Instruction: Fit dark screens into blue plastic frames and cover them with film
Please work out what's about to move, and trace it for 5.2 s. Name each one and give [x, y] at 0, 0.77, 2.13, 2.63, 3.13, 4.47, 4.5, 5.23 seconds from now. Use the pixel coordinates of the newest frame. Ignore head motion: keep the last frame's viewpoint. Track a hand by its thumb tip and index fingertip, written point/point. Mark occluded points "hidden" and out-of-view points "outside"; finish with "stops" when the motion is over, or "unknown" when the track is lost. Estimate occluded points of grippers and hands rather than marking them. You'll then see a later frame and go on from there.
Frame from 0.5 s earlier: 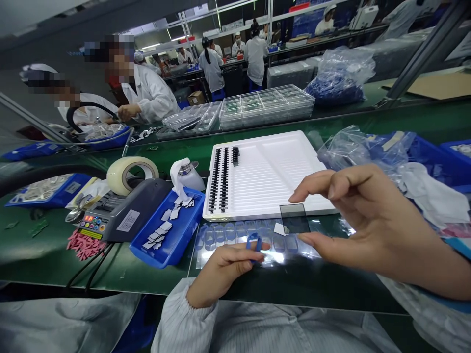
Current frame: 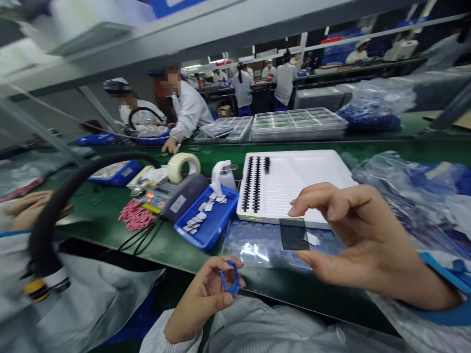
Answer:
blue plastic frame: [230, 278] hidden hidden [27, 330] [44, 322] outside outside [128, 274]
dark glass screen: [294, 234] hidden [79, 304] [97, 307] hidden hidden hidden [158, 275]
right hand: [303, 252]/[334, 228] [56, 317]/[64, 306] [65, 307]/[70, 302] [84, 305]/[89, 301] [65, 330]/[71, 321] outside/[34, 352] outside [177, 288]/[174, 274]

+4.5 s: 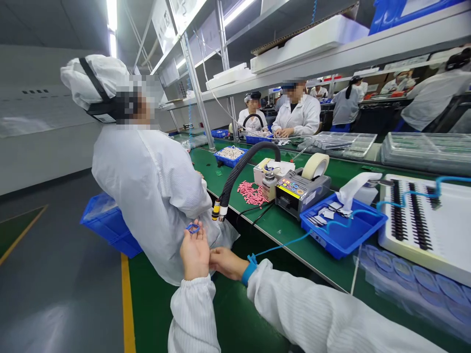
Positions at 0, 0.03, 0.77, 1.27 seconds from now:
blue plastic frame: [193, 228] [191, 231] [337, 227] outside
left hand: [185, 227]/[191, 222] [183, 230]/[190, 224] [323, 218]/[335, 210] outside
right hand: [206, 245]/[204, 244] [206, 248]/[203, 247] outside unknown

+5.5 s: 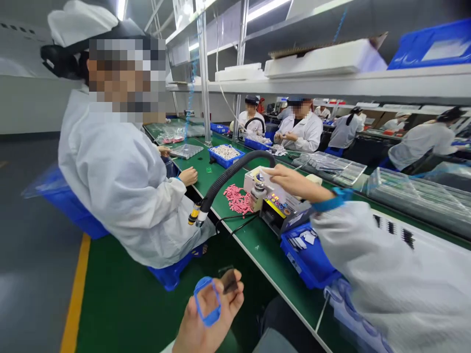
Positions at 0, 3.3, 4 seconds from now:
blue plastic frame: [208, 300] [301, 292] [324, 315]
dark glass screen: [229, 280] [324, 275] [331, 281]
left hand: [192, 298]/[216, 290] [277, 275]/[312, 292] [304, 320]/[332, 311]
right hand: [269, 179]/[262, 177] [359, 325]/[335, 324] [345, 273]/[329, 297]

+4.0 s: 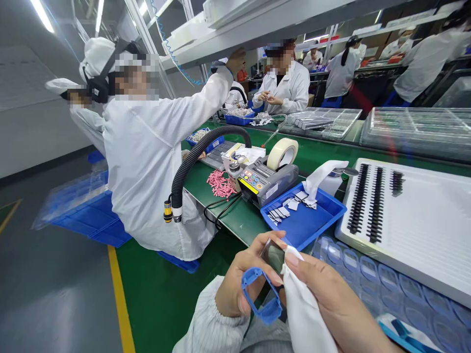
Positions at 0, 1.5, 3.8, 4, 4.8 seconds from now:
blue plastic frame: [261, 295] [248, 292] [273, 242] [337, 249] hidden
dark glass screen: [274, 257] hidden [315, 244] [401, 261] hidden
left hand: [234, 306]/[273, 287] [226, 304]/[264, 280] [247, 223]/[286, 236] [300, 224]/[362, 248] unknown

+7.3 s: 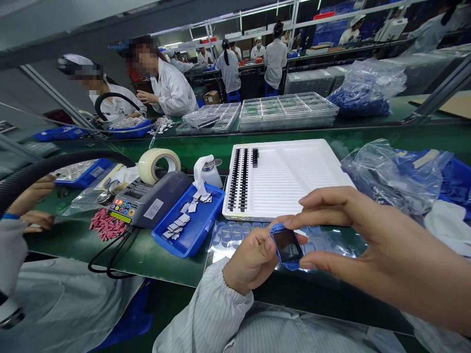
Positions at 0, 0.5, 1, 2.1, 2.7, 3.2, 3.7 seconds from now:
blue plastic frame: [287, 246] [271, 240] [233, 236] [269, 239] [277, 259] [276, 258] [274, 256]
dark glass screen: [288, 244] [271, 238] [233, 235] [269, 238] [276, 256] hidden hidden
white film piece: [302, 238] [302, 238] [299, 234] hidden [291, 247] [282, 254] [277, 257]
left hand: [269, 235]/[299, 238] [252, 225]/[286, 236] [218, 225]/[241, 234] [259, 223]/[273, 229] [271, 230]/[294, 240] [270, 229]/[288, 247] [268, 231]/[289, 236]
right hand: [303, 249]/[300, 205] [299, 248]/[298, 191] [300, 239]/[295, 226] [305, 246]/[291, 228] [302, 255]/[297, 230] [298, 254]/[286, 240] [297, 275]/[280, 259]

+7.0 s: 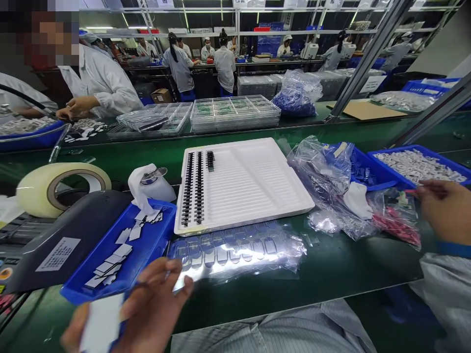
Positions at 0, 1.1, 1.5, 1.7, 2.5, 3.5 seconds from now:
blue plastic frame: [107, 328] [247, 291] [239, 292] [238, 286] [246, 272] [246, 275]
white film piece: [102, 324] [249, 295] [241, 295] [239, 288] hidden hidden
small pink strip: [411, 192] [249, 272] [236, 271] [235, 267] hidden hidden
left hand: [118, 272]/[146, 302] [237, 276]/[266, 298] [228, 275]/[251, 300] [226, 270]/[252, 293] [231, 270]/[251, 247] [222, 257]/[256, 244]
right hand: [410, 183]/[411, 185] [269, 271]/[267, 271] [274, 307]/[242, 287] [267, 311]/[241, 261] [256, 281]/[243, 263] [250, 247]/[250, 284]

